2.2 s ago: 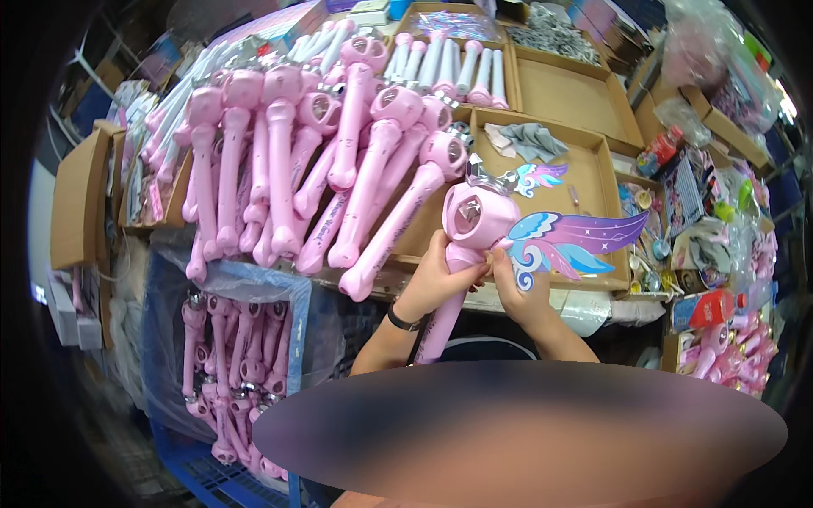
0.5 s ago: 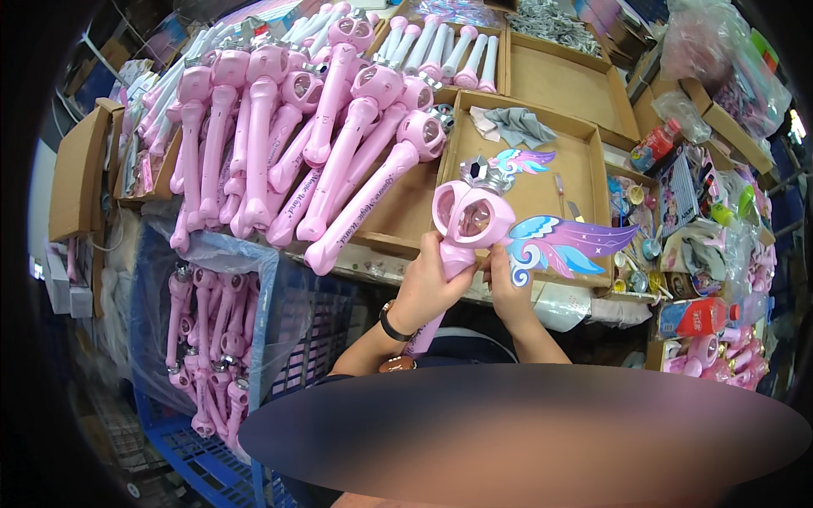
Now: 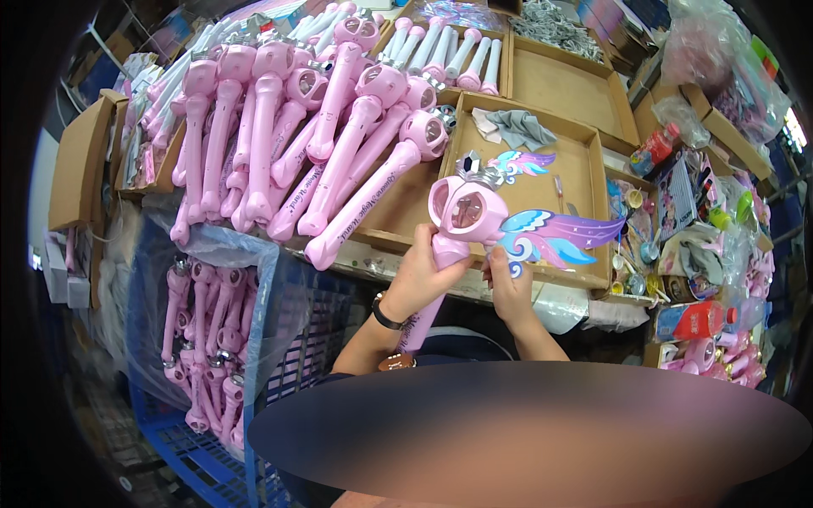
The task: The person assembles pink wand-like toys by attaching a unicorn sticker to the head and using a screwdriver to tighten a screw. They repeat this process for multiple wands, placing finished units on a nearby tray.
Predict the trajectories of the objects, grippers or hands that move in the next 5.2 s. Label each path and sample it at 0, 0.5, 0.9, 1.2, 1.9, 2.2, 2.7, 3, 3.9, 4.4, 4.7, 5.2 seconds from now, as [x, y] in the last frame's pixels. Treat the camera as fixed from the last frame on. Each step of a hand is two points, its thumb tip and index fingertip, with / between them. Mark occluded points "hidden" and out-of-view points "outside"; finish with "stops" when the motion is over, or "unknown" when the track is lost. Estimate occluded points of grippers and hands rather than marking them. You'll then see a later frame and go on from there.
pink toy wand with silver crown: [446, 259] [452, 262] [460, 264] [456, 263] [460, 264] [456, 262] [407, 241] [416, 247] [449, 264] [461, 274] [464, 273] [462, 220]
purple and blue toy wing: [554, 237] [562, 243] [565, 244] [558, 242] [555, 233] [555, 232] [319, 179] [340, 166] [392, 171] [408, 173] [413, 174] [353, 141]
purple and blue toy wing: [523, 164] [523, 164] [523, 164] [523, 164] [523, 164] [523, 164] [544, 156] [497, 148] [574, 250] [571, 274] [578, 265] [569, 157]
left hand: [465, 262]/[444, 232] [471, 267]/[448, 233] [476, 268]/[455, 236] [473, 267]/[457, 236] [479, 268]/[466, 241] [472, 264]/[461, 232] [370, 212]/[423, 207] [376, 203]/[440, 191] [408, 218]/[487, 242] [421, 225]/[492, 262] [429, 224]/[494, 264] [414, 177]/[487, 197]
right hand: [495, 247]/[482, 255] [500, 256]/[492, 265] [500, 251]/[489, 261] [498, 253]/[492, 265] [500, 246]/[494, 253] [487, 254]/[481, 256] [506, 166]/[516, 162] [499, 204]/[494, 193] [514, 256]/[515, 252] [503, 264]/[500, 266] [505, 262]/[502, 264] [451, 290]/[460, 256]

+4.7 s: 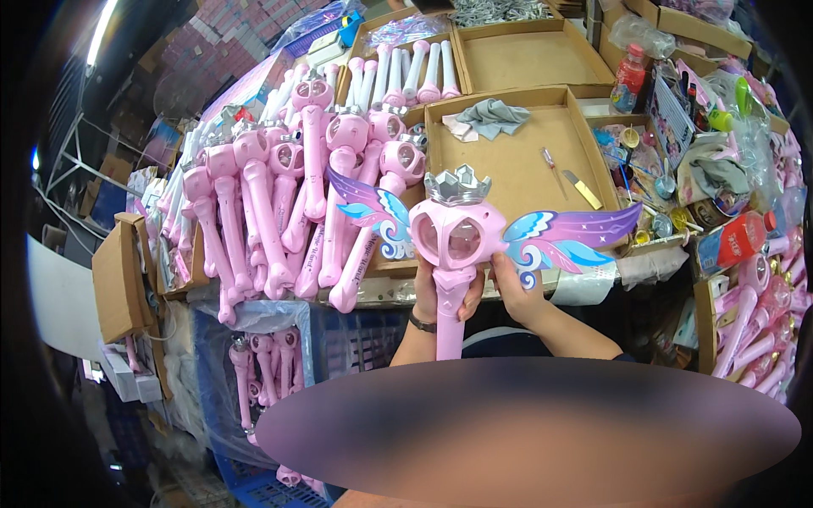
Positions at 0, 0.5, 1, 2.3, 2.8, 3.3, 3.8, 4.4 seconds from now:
pink toy wand with silver crown: [452, 283] [436, 235] [553, 28] [470, 198] [507, 160] [581, 71] [617, 87] [597, 106]
purple and blue toy wing: [375, 212] [317, 204] outside [351, 160] [392, 146] outside outside [491, 29]
purple and blue toy wing: [564, 239] [508, 137] outside [546, 80] [617, 111] [663, 74] [742, 120] [708, 70]
left hand: [405, 250]/[481, 265] [369, 216]/[451, 206] [484, 273]/[486, 261] [466, 228]/[476, 200] [468, 236]/[472, 206] [466, 262]/[469, 251] [463, 267]/[468, 256] [460, 259]/[467, 250]
right hand: [490, 260]/[488, 263] [452, 302]/[455, 266] [551, 102]/[563, 93] [480, 296]/[487, 284] [498, 261]/[504, 248] [555, 128]/[561, 118] [564, 133]/[573, 128] [539, 202]/[545, 191]

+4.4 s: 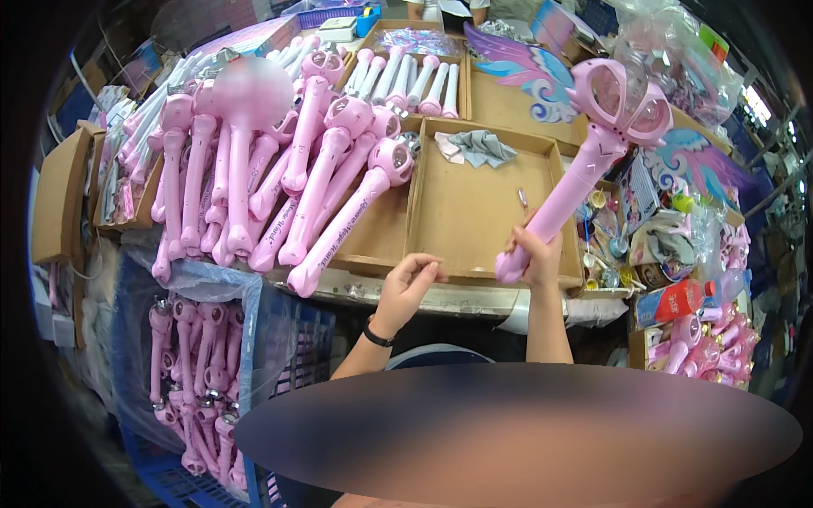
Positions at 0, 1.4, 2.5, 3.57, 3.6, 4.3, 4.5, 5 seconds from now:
pink toy wand with silver crown: [591, 165] [419, 274] [433, 281] [423, 285] [425, 286] [399, 265] [398, 243] [415, 247]
purple and blue toy wing: [527, 72] [395, 188] [513, 268] [511, 270] [511, 270] [500, 221] [485, 241] [485, 241]
purple and blue toy wing: [692, 163] [496, 220] [515, 254] [508, 248] [508, 249] [503, 246] [519, 237] [519, 237]
left hand: [432, 268]/[440, 261] [419, 250]/[417, 227] [443, 284]/[419, 237] [375, 252]/[430, 269] [378, 254]/[430, 270] [387, 232]/[391, 214] [364, 209]/[376, 198] [424, 257]/[420, 236]
right hand: [519, 232]/[523, 225] [468, 239]/[468, 254] [457, 268]/[449, 279] [454, 276]/[447, 289] [454, 276]/[447, 289] [474, 239]/[458, 255] [423, 307]/[420, 275] [424, 333]/[432, 314]

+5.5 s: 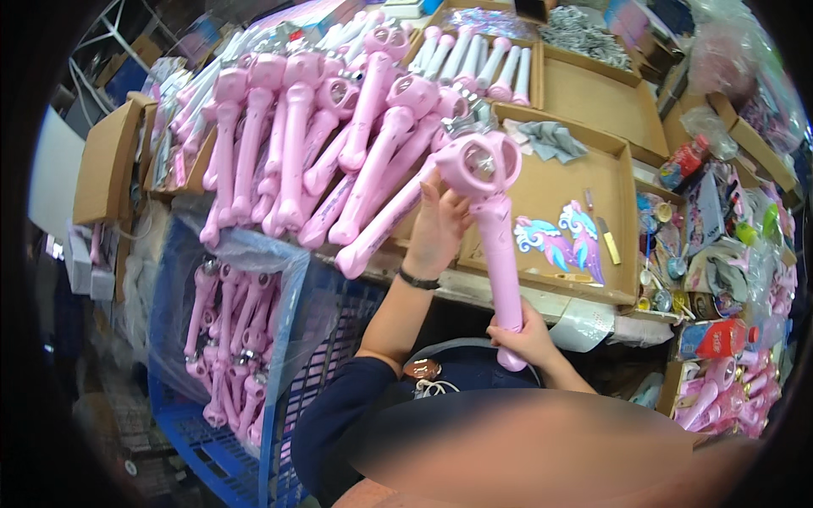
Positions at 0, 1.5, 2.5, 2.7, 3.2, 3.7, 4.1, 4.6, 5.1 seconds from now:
pink toy wand with silver crown: [495, 231] [584, 97] [584, 97] [584, 97] [584, 97] [584, 97] [584, 97] [584, 97] hidden
pink toy wand with silver crown: [372, 86] [373, 86] [462, 177] [488, 210] [484, 235] [468, 238] [470, 252] [478, 268] [482, 274]
thin screwdriver with pink handle: [589, 202] [580, 193] hidden hidden hidden hidden [525, 261] [549, 265] [542, 270]
left hand: [422, 186]/[453, 166] [389, 128]/[372, 115] [496, 223]/[489, 190] [508, 242]/[500, 215] [493, 252]/[486, 222] [434, 209]/[478, 187] [466, 212]/[473, 185] [511, 262]/[460, 191] [512, 271]/[465, 198]
right hand: [489, 330]/[493, 306] [570, 204]/[578, 190] [588, 279]/[577, 259] [490, 325]/[517, 287] [486, 335]/[506, 304] [528, 304]/[534, 282] [539, 288]/[545, 276] [567, 272]/[556, 273] [563, 277]/[560, 287]

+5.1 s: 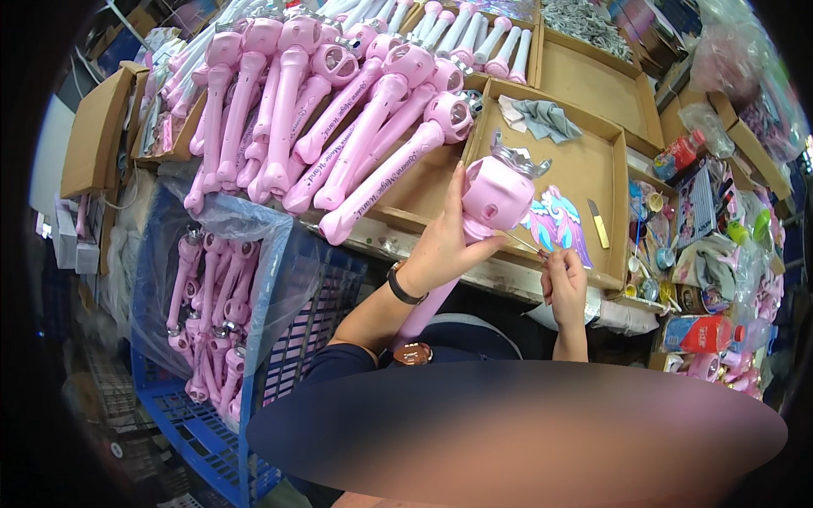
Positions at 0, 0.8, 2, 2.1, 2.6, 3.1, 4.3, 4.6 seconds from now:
pink toy wand with silver crown: [470, 244] [464, 247] [461, 246] [460, 247] [461, 248] [436, 244] [452, 265] [454, 265]
thin screwdriver with pink handle: [531, 246] [528, 255] [527, 254] [526, 250] [529, 251] [618, 199] [503, 175] [519, 172]
left hand: [500, 245]/[456, 167] [470, 208]/[477, 193] [477, 223]/[469, 197] [476, 223]/[468, 195] [470, 219]/[473, 201] [444, 210]/[448, 201] [472, 239]/[465, 223] [473, 240]/[465, 224]
right hand: [551, 255]/[548, 265] [546, 272]/[551, 265] [538, 269]/[549, 261] [540, 267]/[548, 258] [544, 257]/[549, 271] [615, 230]/[616, 210] [508, 227]/[509, 216] [511, 225]/[515, 213]

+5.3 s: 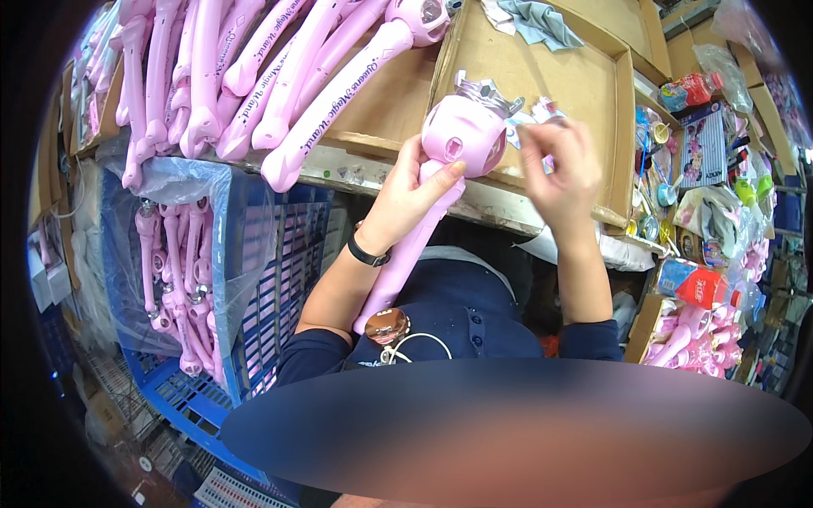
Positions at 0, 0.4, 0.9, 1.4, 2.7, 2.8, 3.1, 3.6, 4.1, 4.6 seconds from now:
pink toy wand with silver crown: [436, 197] [435, 199] [442, 204] [422, 203] [426, 200] [423, 198] [407, 193] [419, 205] [432, 218] [418, 269]
thin screwdriver with pink handle: [539, 83] [533, 89] [645, 110] [510, 215] [510, 217] [511, 211] [493, 214] [493, 216] hidden hidden
left hand: [457, 170]/[443, 144] [458, 170]/[444, 140] [477, 199]/[456, 144] [449, 201]/[429, 133] [449, 196]/[440, 148] [417, 166]/[442, 144] [370, 134]/[441, 144] [430, 192]/[422, 140] [440, 265]/[422, 165] [417, 304]/[449, 230]
right hand: [523, 139]/[530, 131] [513, 154]/[518, 144] [566, 147]/[602, 127] [525, 243]/[528, 221] [520, 237]/[525, 225] [522, 239]/[529, 227] [507, 237]/[514, 223] [501, 235]/[509, 225] [497, 236]/[494, 254] [470, 259]/[469, 270]

